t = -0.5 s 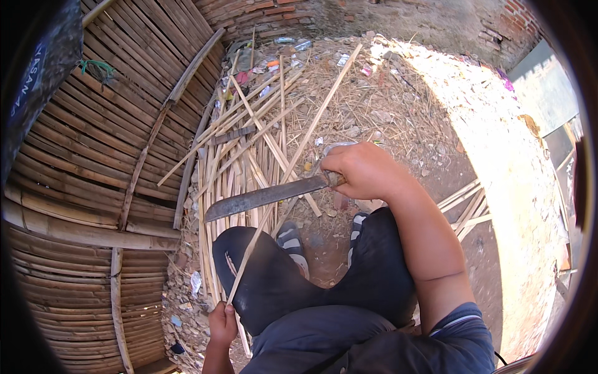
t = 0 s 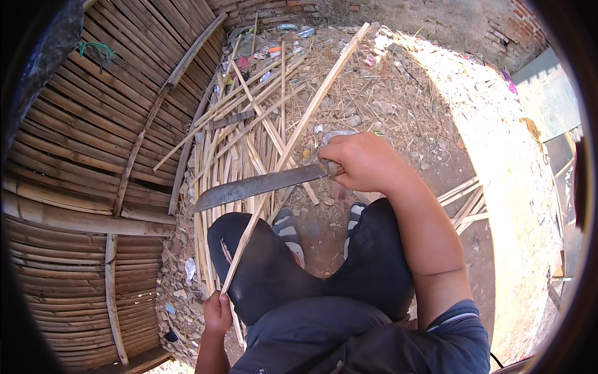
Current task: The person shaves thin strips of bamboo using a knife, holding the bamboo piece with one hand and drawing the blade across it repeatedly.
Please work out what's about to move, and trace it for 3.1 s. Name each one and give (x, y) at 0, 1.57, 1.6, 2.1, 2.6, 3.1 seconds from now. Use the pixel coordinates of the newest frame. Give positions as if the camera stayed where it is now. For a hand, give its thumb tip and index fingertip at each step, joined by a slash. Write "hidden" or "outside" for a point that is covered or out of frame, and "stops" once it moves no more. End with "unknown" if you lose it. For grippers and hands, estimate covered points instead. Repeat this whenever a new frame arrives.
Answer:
long steel machete: (268, 182) (277, 125) (266, 162) (270, 144) (275, 133) (274, 142)
long thin bamboo strip: (290, 148) (285, 151) (284, 149) (278, 153) (282, 158) (281, 159)
right hand: (333, 176)/(331, 158) (334, 159)/(337, 141) (330, 169)/(332, 152) (331, 169)/(334, 153) (329, 164)/(334, 148) (329, 170)/(331, 154)

